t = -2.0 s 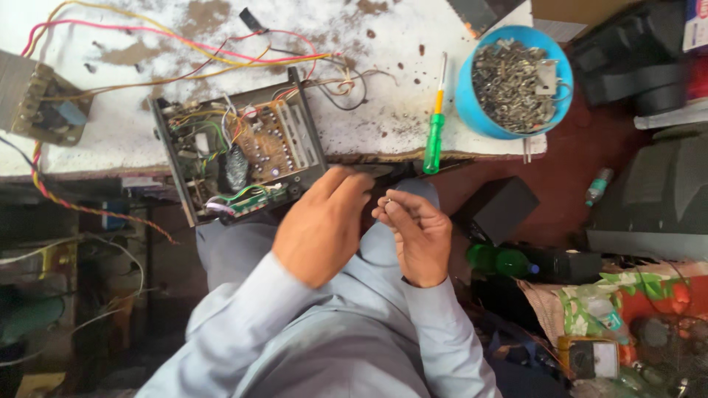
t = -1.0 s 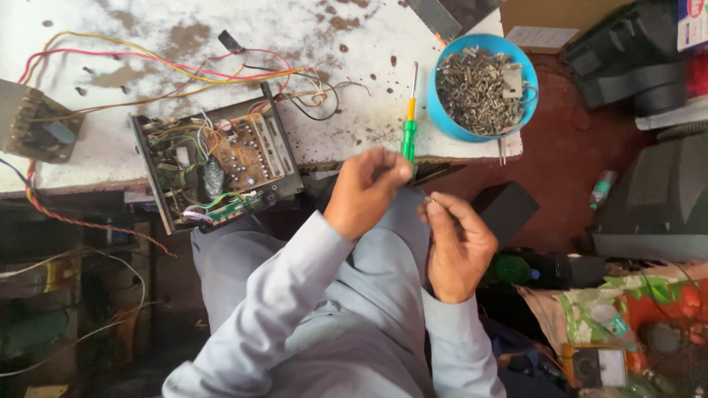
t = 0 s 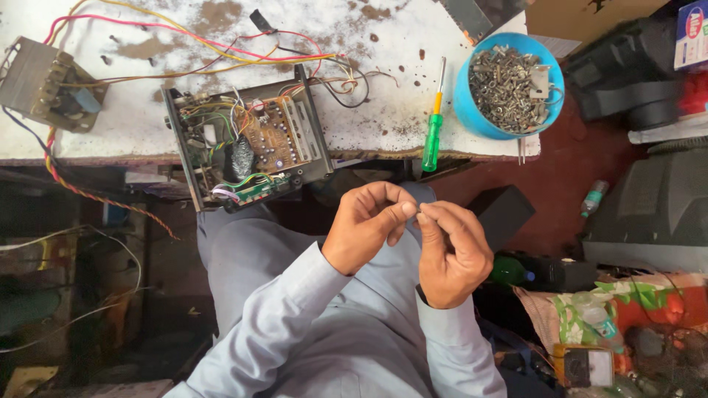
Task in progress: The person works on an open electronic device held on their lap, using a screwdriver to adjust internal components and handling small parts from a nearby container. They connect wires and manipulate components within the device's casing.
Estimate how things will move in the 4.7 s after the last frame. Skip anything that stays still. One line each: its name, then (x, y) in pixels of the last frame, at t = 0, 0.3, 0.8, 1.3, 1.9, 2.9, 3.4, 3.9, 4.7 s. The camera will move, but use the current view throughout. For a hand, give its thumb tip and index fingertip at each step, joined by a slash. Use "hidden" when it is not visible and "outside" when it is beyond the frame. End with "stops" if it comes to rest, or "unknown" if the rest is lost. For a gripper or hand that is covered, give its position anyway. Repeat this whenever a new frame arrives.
small metal screw: (418, 210) (406, 215) (392, 228) (387, 236) (376, 231) (343, 230) (329, 228) (331, 223) hidden
tiny metal nut: (416, 209) (404, 214) (391, 227) (384, 236) (374, 231) hidden hidden hidden hidden
left hand: (409, 205)/(410, 208) (398, 211)/(401, 216) (387, 228)/(385, 225) (375, 235)/(374, 231) (366, 232)/(368, 230) (338, 225)/(336, 239) (321, 220)/(321, 227) (302, 221)/(307, 240) (273, 199)/(260, 179)
right hand: (422, 211)/(428, 206) (409, 217)/(415, 211) (397, 225)/(400, 229) (404, 224)/(389, 251) (388, 231)/(381, 243) (347, 230)/(348, 226) (329, 230)/(332, 226) (337, 225)/(338, 219) (311, 181)/(309, 173)

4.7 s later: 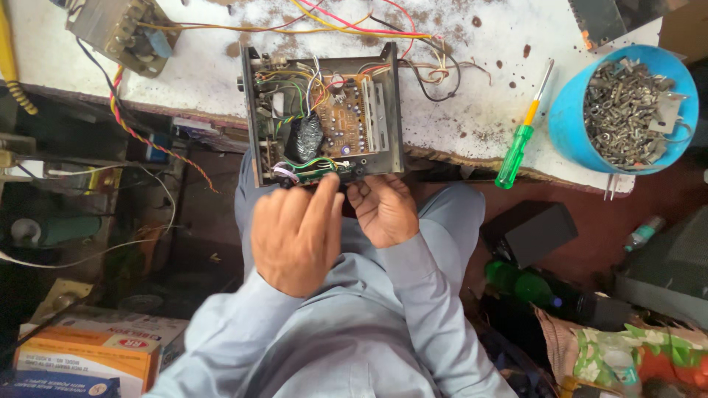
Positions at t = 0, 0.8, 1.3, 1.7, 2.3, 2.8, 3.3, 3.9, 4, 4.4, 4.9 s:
left hand: (342, 200)/(333, 177) (323, 191)/(309, 169) (324, 190)/(316, 170) (325, 184)/(317, 169) (332, 177)/(321, 167) (332, 175)/(320, 172) (328, 174)/(322, 171) stops
right hand: (370, 172)/(371, 163) (367, 173)/(361, 169) (366, 173)/(362, 166) (365, 173)/(360, 166) (365, 173)/(361, 165) (365, 174)/(366, 162) (365, 174)/(365, 168) (365, 175)/(365, 164) (366, 176)/(367, 164) (368, 177)/(367, 168) (388, 180)/(369, 171)

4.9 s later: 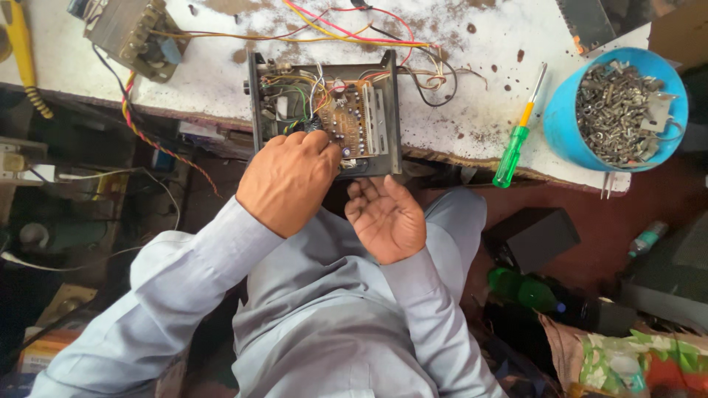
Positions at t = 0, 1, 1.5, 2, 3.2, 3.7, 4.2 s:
open black electronic device with circuit board: (326, 119) (332, 115) (327, 117) (331, 117) (350, 122) (353, 123) (356, 121)
left hand: (330, 169)/(327, 166) (351, 178)/(349, 195) (348, 175)/(352, 180) (351, 176)/(360, 177) (364, 180)/(370, 166) (366, 182)/(372, 163) (371, 182)/(374, 164)
right hand: (390, 179)/(372, 170) (380, 173)/(380, 174) (382, 184)/(380, 189) (344, 196)/(346, 191) (377, 177)/(381, 166) (380, 172)/(384, 160) (378, 173)/(384, 159)

